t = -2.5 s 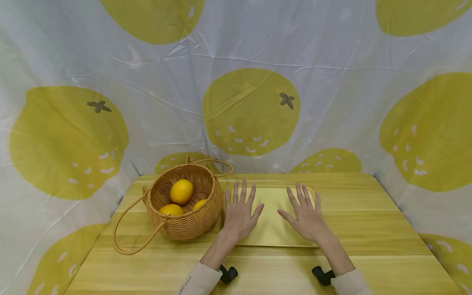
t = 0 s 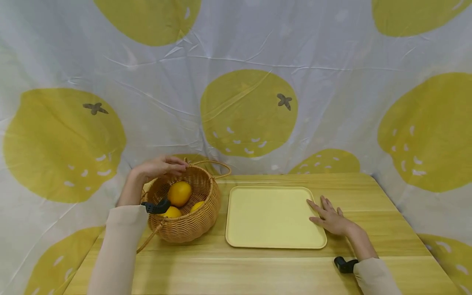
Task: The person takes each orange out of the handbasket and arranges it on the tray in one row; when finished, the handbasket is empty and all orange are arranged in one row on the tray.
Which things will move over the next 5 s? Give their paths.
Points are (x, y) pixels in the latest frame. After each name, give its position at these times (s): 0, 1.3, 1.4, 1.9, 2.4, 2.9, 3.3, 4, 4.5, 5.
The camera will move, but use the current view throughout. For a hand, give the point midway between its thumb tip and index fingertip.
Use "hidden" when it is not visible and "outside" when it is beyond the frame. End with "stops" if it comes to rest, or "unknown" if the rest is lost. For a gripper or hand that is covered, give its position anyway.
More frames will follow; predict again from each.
orange: (179, 193) (183, 195) (183, 197) (184, 198) (186, 199) (186, 200) (187, 200) (186, 184) (190, 169) (217, 170)
left hand: (181, 168) (182, 191) (183, 192) (185, 193) (184, 194) (185, 196) (186, 196) (183, 180) (184, 163) (213, 166)

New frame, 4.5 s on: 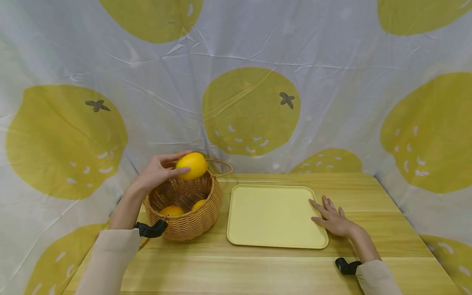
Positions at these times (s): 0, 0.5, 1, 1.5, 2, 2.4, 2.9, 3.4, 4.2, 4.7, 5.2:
orange: (192, 166) (219, 168) (244, 178) (246, 187) stops
left hand: (185, 161) (214, 164) (241, 174) (243, 183) (239, 185) stops

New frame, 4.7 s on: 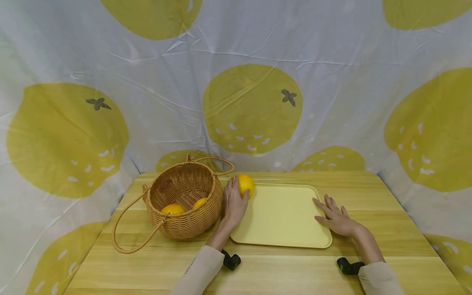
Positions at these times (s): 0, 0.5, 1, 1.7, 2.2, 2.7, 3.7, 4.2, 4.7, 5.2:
left hand: (238, 183) (240, 184) (241, 184) (236, 168) (200, 163) (192, 180) (199, 197) (200, 199) (199, 200) (194, 199)

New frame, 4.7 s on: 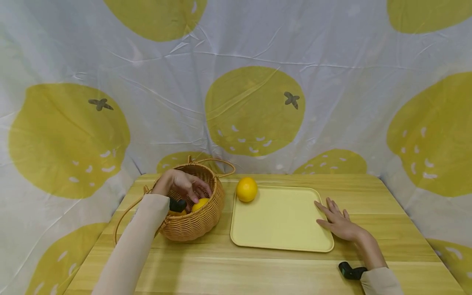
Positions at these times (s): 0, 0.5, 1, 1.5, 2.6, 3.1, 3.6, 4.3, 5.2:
orange: (201, 205) (198, 205) (195, 207) (194, 205) (193, 200) (194, 200) (192, 199) (196, 176) (245, 172)
left hand: (200, 202) (196, 201) (193, 203) (193, 202) (195, 196) (195, 195) (193, 194) (194, 171) (241, 167)

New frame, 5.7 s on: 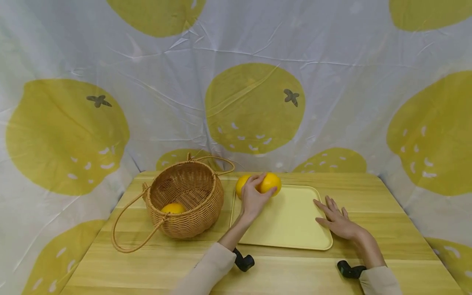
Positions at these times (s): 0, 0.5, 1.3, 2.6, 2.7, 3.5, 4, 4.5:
orange: (269, 184) (275, 191) (269, 189) (268, 188) (268, 188) (267, 188) (302, 192) (302, 192)
left hand: (268, 181) (275, 189) (264, 188) (263, 185) (263, 185) (262, 184) (247, 177) (199, 172)

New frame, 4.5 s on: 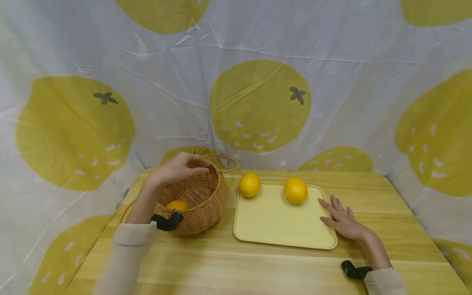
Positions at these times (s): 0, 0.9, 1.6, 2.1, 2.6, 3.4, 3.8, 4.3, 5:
orange: (178, 206) (178, 206) (182, 207) (185, 206) (192, 194) (195, 190) stops
left hand: (204, 170) (179, 203) (180, 208) (186, 209) (193, 190) (195, 183) (195, 186) (195, 182) (195, 189)

